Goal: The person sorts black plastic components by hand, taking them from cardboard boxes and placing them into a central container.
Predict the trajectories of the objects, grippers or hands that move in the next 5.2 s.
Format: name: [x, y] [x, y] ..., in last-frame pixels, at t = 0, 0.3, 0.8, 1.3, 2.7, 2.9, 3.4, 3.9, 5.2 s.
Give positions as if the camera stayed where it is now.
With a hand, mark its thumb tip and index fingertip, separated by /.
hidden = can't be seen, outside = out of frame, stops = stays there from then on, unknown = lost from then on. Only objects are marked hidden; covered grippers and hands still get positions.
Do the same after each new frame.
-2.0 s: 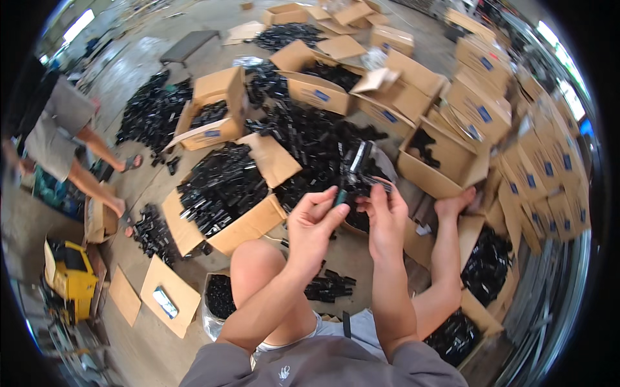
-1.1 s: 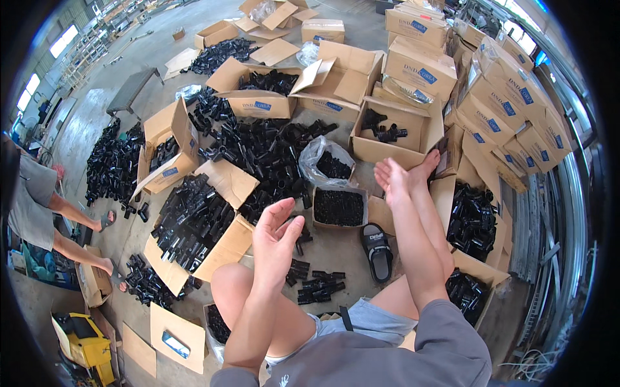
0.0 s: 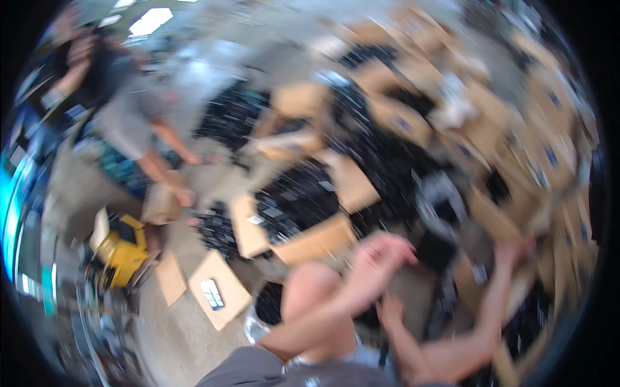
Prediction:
black T-shaped pipe joint: hidden hidden hidden hidden [436, 254] [441, 262] [449, 264] [441, 271] [432, 238]
left hand: [403, 248]/[408, 253] [420, 242]/[428, 246] [430, 247]/[437, 250] [417, 237]/[420, 238] [433, 265]/[421, 250] [441, 274]/[435, 266] [442, 271]/[442, 263] [438, 284]/[443, 274] [436, 265]/[440, 246]
right hand: [375, 302]/[386, 296] [373, 289]/[386, 281] [379, 283]/[386, 280] [381, 292]/[383, 288] [447, 267]/[452, 259] [455, 271]/[458, 263] [468, 271]/[468, 258] [453, 271]/[450, 259] [470, 230]/[465, 236]

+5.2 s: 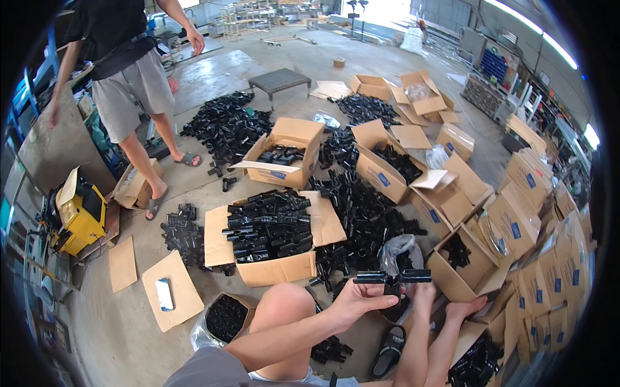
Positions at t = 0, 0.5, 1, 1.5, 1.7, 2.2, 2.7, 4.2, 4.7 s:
black T-shaped pipe joint: [392, 280] [367, 257] [356, 260] [361, 259] [364, 261] [369, 263] [378, 275] [377, 287] [384, 287]
left hand: [393, 302]/[398, 287] [370, 274]/[375, 261] [366, 267]/[368, 260] [367, 275]/[367, 260] [371, 277]/[369, 261] [373, 282]/[375, 266] [382, 295]/[384, 280] [377, 294]/[373, 279] [378, 287]/[384, 284]
right hand: [421, 281]/[415, 285] [384, 308]/[392, 304] [389, 307]/[391, 306] [369, 296]/[372, 293] [370, 295]/[373, 293] [396, 279]/[400, 271] [389, 285]/[393, 281] [386, 291]/[383, 286] [391, 288]/[388, 286]

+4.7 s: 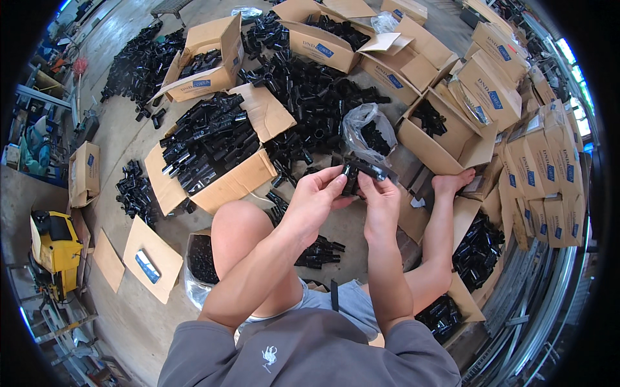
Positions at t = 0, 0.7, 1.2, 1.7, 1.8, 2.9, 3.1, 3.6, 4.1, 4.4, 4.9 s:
black T-shaped pipe joint: [355, 172] [338, 152] [336, 151] [324, 145] [329, 145] [331, 142] [332, 143] [332, 143] [337, 144] stops
small black bolt: hidden hidden hidden [356, 167] [353, 161] [344, 152] hidden hidden hidden hidden hidden
left hand: [345, 174]/[353, 169] [331, 159]/[335, 152] [329, 159]/[332, 151] [321, 157]/[322, 147] [323, 159]/[325, 149] [333, 163]/[323, 145] [334, 165]/[324, 145] [333, 164]/[323, 145] [336, 167]/[326, 148] stops
right hand: [365, 172]/[359, 169] [368, 198]/[373, 194] [369, 196]/[372, 194] [364, 169]/[362, 164] [361, 166]/[360, 159] [347, 155]/[351, 148] [347, 155]/[351, 148] [342, 159]/[345, 150] [350, 162]/[355, 152] [349, 161]/[352, 153] [348, 161]/[349, 151]

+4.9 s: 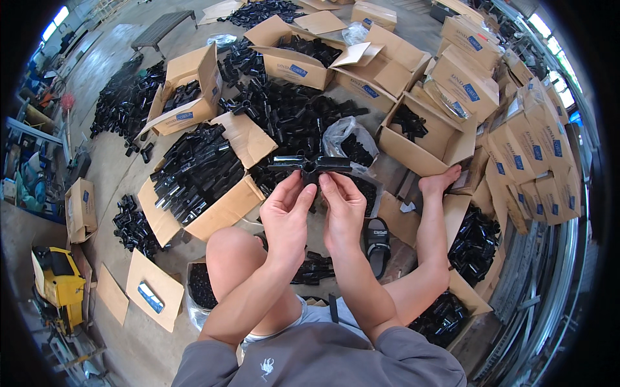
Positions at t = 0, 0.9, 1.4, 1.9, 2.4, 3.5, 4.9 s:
black T-shaped pipe joint: [310, 167] [311, 166] [310, 166] [314, 168] [311, 168] [260, 161] [318, 192]
left hand: [312, 188]/[302, 171] [313, 188]/[302, 171] [312, 186]/[301, 169] [315, 188]/[305, 171] [293, 174]/[294, 152] [272, 169]/[267, 150] [319, 199]/[319, 178]
right hand: [323, 179]/[324, 170] [323, 179]/[324, 170] [322, 179]/[325, 171] [327, 180]/[328, 174] [347, 174]/[336, 157] [301, 248]/[307, 242] [344, 225]/[351, 215]

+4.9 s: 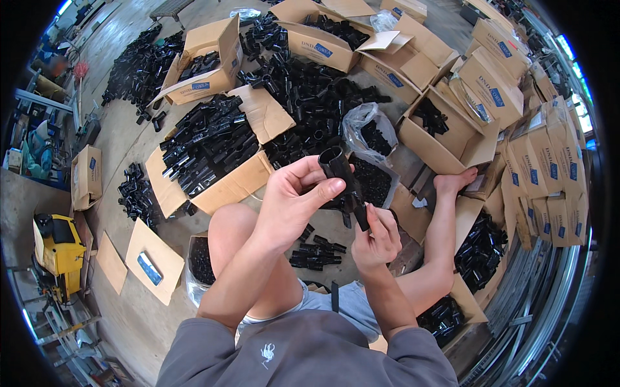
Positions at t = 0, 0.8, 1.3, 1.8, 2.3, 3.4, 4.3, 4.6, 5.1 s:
black T-shaped pipe joint: [339, 176] [320, 163] [324, 163] [338, 168] [348, 175] [358, 180] [356, 178] [359, 184] [363, 192]
small black bolt: hidden hidden hidden [374, 173] [368, 180] [368, 191] hidden hidden hidden
left hand: [341, 184]/[342, 161] [327, 178]/[315, 146] [333, 179]/[323, 149] [344, 187]/[338, 157] [355, 195]/[352, 165] [352, 198]/[352, 170] [356, 194]/[348, 167] [348, 195]/[349, 171] [353, 184]/[361, 183]
right hand: [361, 213]/[370, 204] [352, 184]/[355, 180] [351, 185]/[351, 178] [372, 177]/[379, 166] [372, 189]/[377, 184] [374, 193]/[378, 187] [368, 197]/[366, 180] [355, 187]/[353, 189] [368, 181]/[365, 184]

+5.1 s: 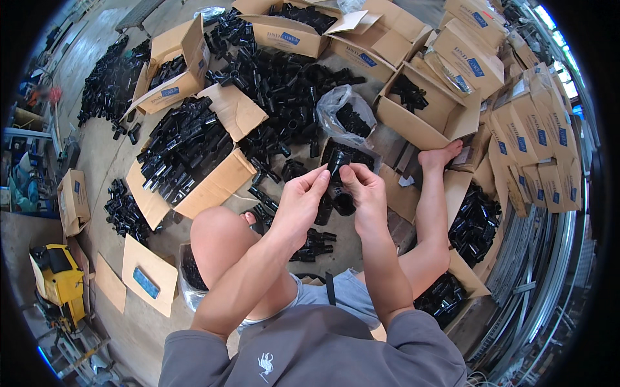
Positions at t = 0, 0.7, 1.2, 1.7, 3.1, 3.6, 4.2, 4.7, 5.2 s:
black T-shaped pipe joint: [339, 179] [324, 172] [324, 174] [328, 164] [328, 157] [321, 151] [319, 160] [360, 171] [354, 174]
small black nut: hidden hidden hidden [355, 157] [333, 166] hidden hidden hidden hidden
left hand: [327, 173]/[336, 171] [311, 160]/[325, 152] [313, 160]/[326, 154] [316, 163]/[312, 138] [318, 172]/[312, 139] [313, 173]/[308, 139] [314, 175]/[313, 142] [348, 213]/[342, 186] [351, 210]/[349, 195]
right hand: [343, 167]/[341, 171] [350, 181]/[351, 178] [353, 189]/[353, 185] [357, 161]/[353, 151] [337, 171]/[337, 163] [331, 172]/[336, 164] [337, 165]/[334, 163] [390, 154]/[367, 168] [390, 152]/[368, 165]

